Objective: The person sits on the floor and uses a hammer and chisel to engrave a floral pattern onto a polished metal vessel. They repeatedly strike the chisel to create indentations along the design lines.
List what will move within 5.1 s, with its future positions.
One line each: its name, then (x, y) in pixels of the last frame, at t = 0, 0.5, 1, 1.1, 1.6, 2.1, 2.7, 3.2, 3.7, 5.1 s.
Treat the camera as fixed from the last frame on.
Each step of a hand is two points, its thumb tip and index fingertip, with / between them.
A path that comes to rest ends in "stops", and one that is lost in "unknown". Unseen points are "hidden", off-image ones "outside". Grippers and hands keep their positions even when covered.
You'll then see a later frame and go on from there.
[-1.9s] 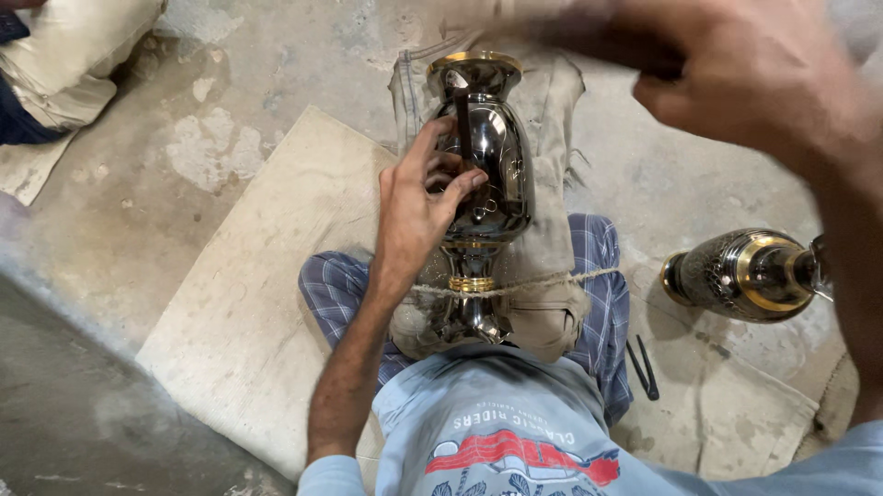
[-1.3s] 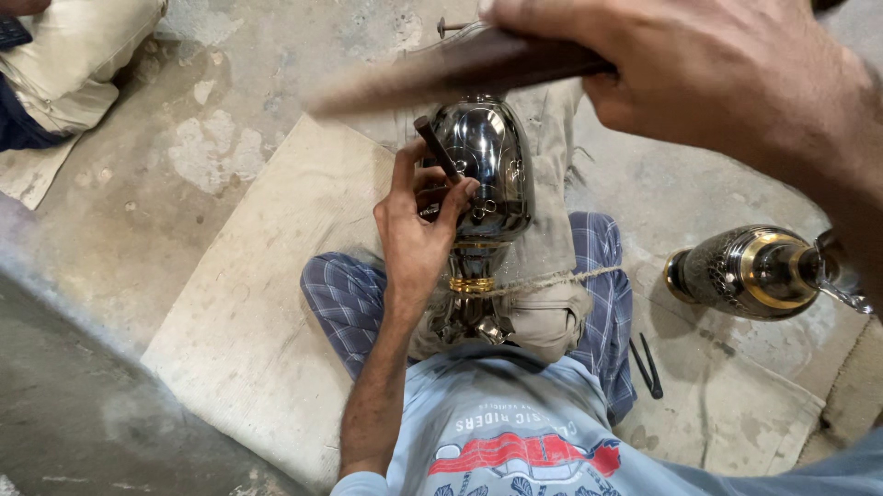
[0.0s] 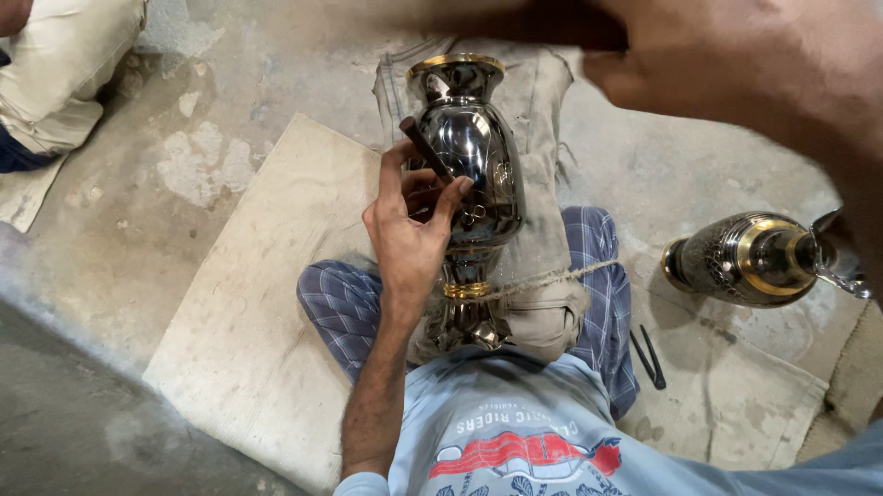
wooden hammer stick: (552, 19) (579, 46) (605, 71) (615, 47) (633, 108) (699, 157) (631, 196) (626, 187) (602, 95) (608, 109)
dark metal chisel: (430, 154) (446, 148) (461, 143) (468, 139) (493, 133) (532, 184) (510, 153) (450, 160) (456, 160) (481, 159)
left hand: (467, 181)/(423, 142) (466, 178)/(439, 133) (470, 178)/(451, 127) (473, 179)/(459, 127) (490, 181)/(492, 126) (494, 204)/(540, 165) (489, 187)/(517, 147) (469, 192)/(440, 146) (468, 193)/(446, 146) (478, 200)/(473, 152)

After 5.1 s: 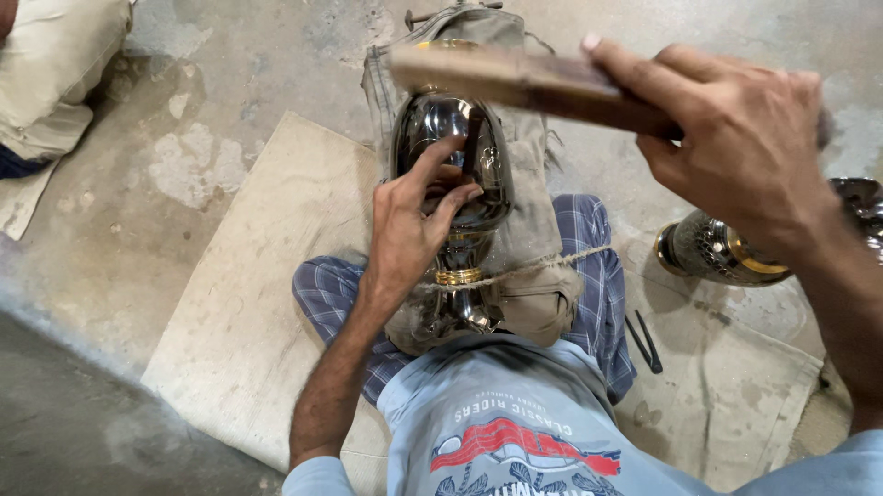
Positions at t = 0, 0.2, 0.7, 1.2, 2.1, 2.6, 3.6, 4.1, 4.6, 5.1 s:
wooden hammer stick: (593, 94) (614, 76) (603, 119) (617, 139) (613, 171) (664, 178) (638, 244) (663, 270) (697, 325) (628, 172)
dark metal chisel: (470, 149) (473, 158) (481, 163) (493, 169) (506, 179) (515, 191) (524, 213) (526, 228) (523, 243) (414, 183)
left hand: (469, 190)/(462, 142) (469, 190)/(468, 143) (471, 196)/(478, 150) (478, 203)/(488, 156) (485, 208)/(507, 160) (485, 214)/(517, 172) (484, 223)/(532, 196) (477, 218)/(534, 208) (473, 216)/(529, 222) (437, 202)/(413, 167)
right hand: (644, 129)/(611, 57) (648, 130)/(640, 28) (654, 154)/(634, 86) (648, 168)/(650, 111) (647, 196)/(651, 159) (636, 212)/(657, 189) (613, 260)/(632, 241) (611, 266)/(633, 250) (604, 260)/(624, 251) (617, 237)/(639, 183)

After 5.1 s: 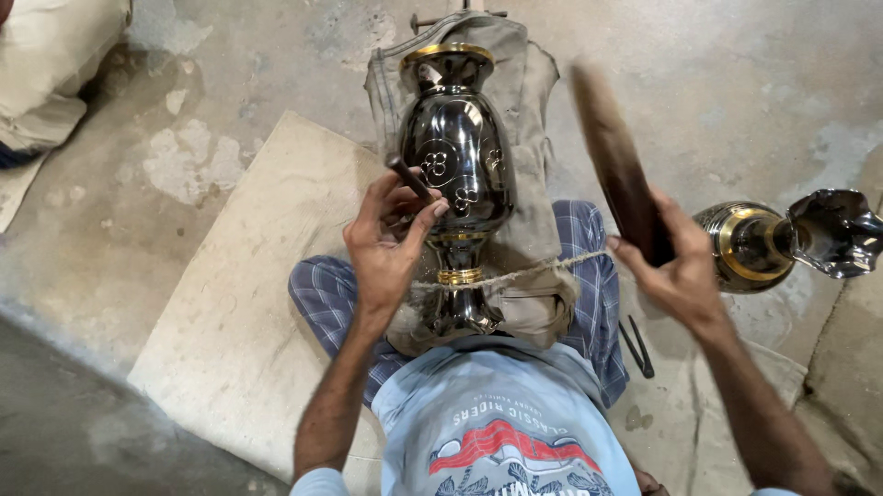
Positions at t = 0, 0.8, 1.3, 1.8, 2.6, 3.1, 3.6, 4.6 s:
wooden hammer stick: (624, 179) (505, 152) (486, 169) (553, 146) (579, 94) (600, 92) (631, 76) (636, 137)
dark metal chisel: (415, 185) (412, 218) (408, 238) (408, 214) (432, 173) (444, 162) (452, 158) (460, 180)
left hand: (437, 204)/(414, 169) (441, 211)/(413, 188) (437, 218)/(408, 200) (442, 201)/(410, 178) (455, 192)/(420, 148) (460, 193)/(439, 146) (460, 196)/(444, 141) (457, 204)/(457, 160)
right hand: (612, 242)/(634, 191) (560, 137)/(478, 92) (521, 156)/(437, 128) (579, 141)/(518, 100) (625, 98)/(564, 53) (624, 94)/(583, 45) (660, 123)/(649, 36) (659, 159)/(634, 111)

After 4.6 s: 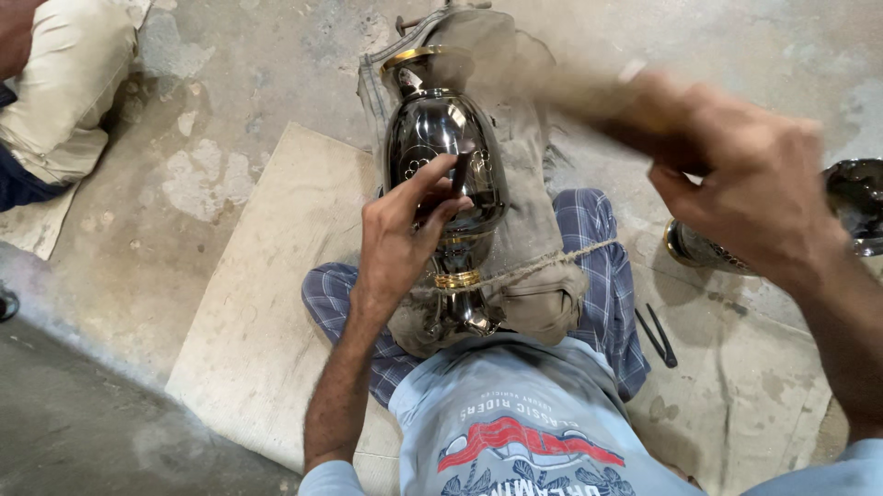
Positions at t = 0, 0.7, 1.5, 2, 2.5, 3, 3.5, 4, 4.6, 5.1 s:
wooden hammer stick: (635, 121) (570, 203) (653, 171) (653, 145) (655, 101) (623, 112) (608, 41) (582, 39) (602, 91) (614, 106)
dark metal chisel: (458, 179) (518, 173) (521, 179) (501, 153) (479, 149) (439, 156) (428, 164) (438, 156) (451, 156) (465, 151)
left hand: (458, 203)/(453, 159) (482, 207)/(521, 160) (482, 208)/(521, 161) (483, 196)/(496, 144) (467, 188)/(473, 138) (458, 182)/(433, 137) (456, 185)/(421, 145) (461, 185)/(434, 141) (461, 189)/(441, 146) (460, 188)/(456, 139)
right hand: (661, 141)/(629, 95) (601, 248)/(598, 190) (626, 211)/(645, 178) (645, 178)/(655, 132) (653, 139)/(660, 94) (665, 150)/(641, 84) (640, 73)/(603, 17) (622, 73)/(579, 2) (630, 99)/(579, 31) (640, 120)/(604, 63)

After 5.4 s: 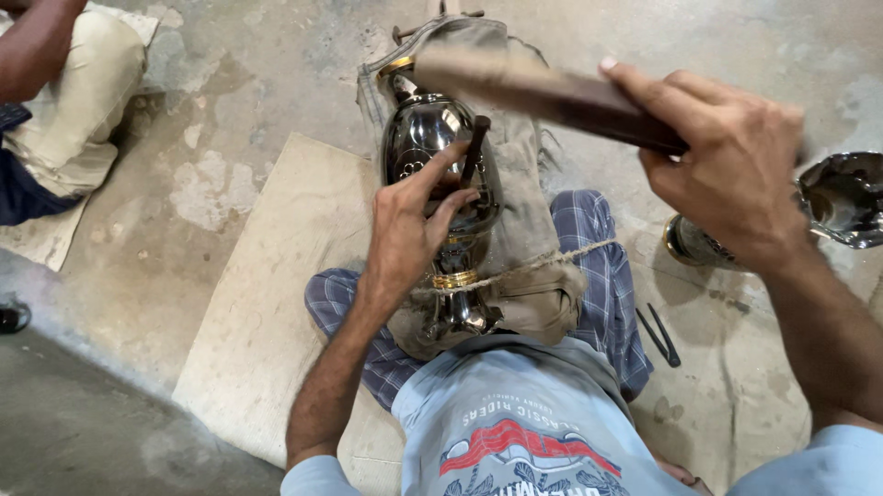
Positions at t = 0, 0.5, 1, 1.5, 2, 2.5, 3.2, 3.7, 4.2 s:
wooden hammer stick: (607, 107) (631, 128) (604, 177) (590, 188) (595, 204) (599, 204) (600, 209) (549, 250) (489, 319)
dark metal chisel: (470, 156) (480, 163) (507, 176) (518, 192) (520, 201) (522, 206) (511, 199) (397, 259) (411, 249)
left hand: (464, 193)/(464, 144) (467, 194)/(476, 146) (481, 207)/(506, 161) (475, 209)/(518, 174) (460, 211)/(523, 180) (466, 212)/(522, 183) (459, 209)/(508, 181) (428, 267)/(400, 241) (441, 251)/(405, 229)
right hand: (643, 133)/(624, 77) (640, 169)/(644, 101) (627, 207)/(634, 171) (617, 232)/(620, 208) (611, 242)/(619, 217) (615, 234)/(624, 216) (623, 246)/(624, 218) (532, 314)/(532, 274) (521, 321)/(506, 287)

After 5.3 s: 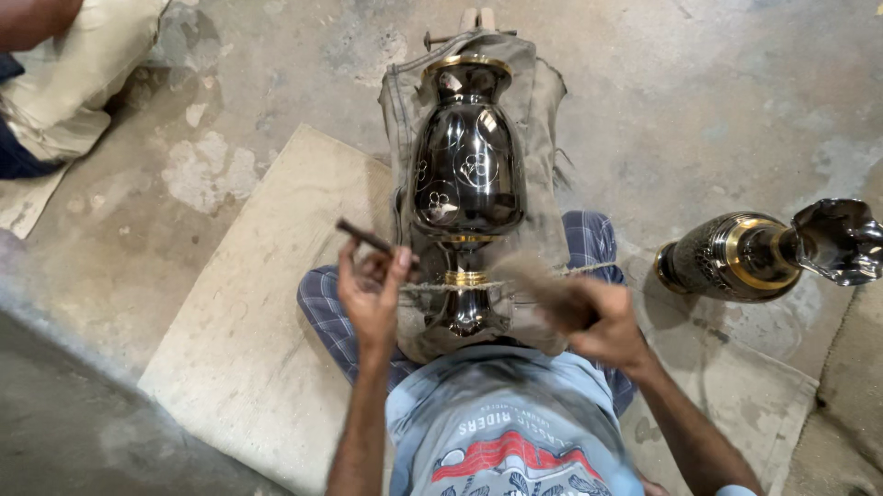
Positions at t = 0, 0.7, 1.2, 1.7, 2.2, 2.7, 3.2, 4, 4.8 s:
wooden hammer stick: (555, 296) (601, 179) (607, 166) (628, 108) (635, 131) (639, 129) (642, 156) (633, 151) (645, 138)
dark metal chisel: (375, 242) (481, 148) (494, 145) (496, 151) (503, 164) (502, 162) (503, 176) (501, 175) (492, 177)
left hand: (405, 247)/(374, 224) (482, 189)/(477, 134) (486, 188)/(493, 133) (482, 188)/(495, 141) (486, 198)/(504, 152) (485, 199)/(503, 152) (482, 203)/(504, 161) (482, 203)/(501, 164) (482, 205)/(493, 162)
right hand: (543, 320)/(545, 294) (599, 236)/(617, 187) (632, 206)/(627, 155) (662, 165)/(653, 92) (658, 171)/(667, 107) (653, 180)/(660, 110) (656, 178)/(667, 134) (660, 177)/(664, 123) (660, 172)/(666, 109)

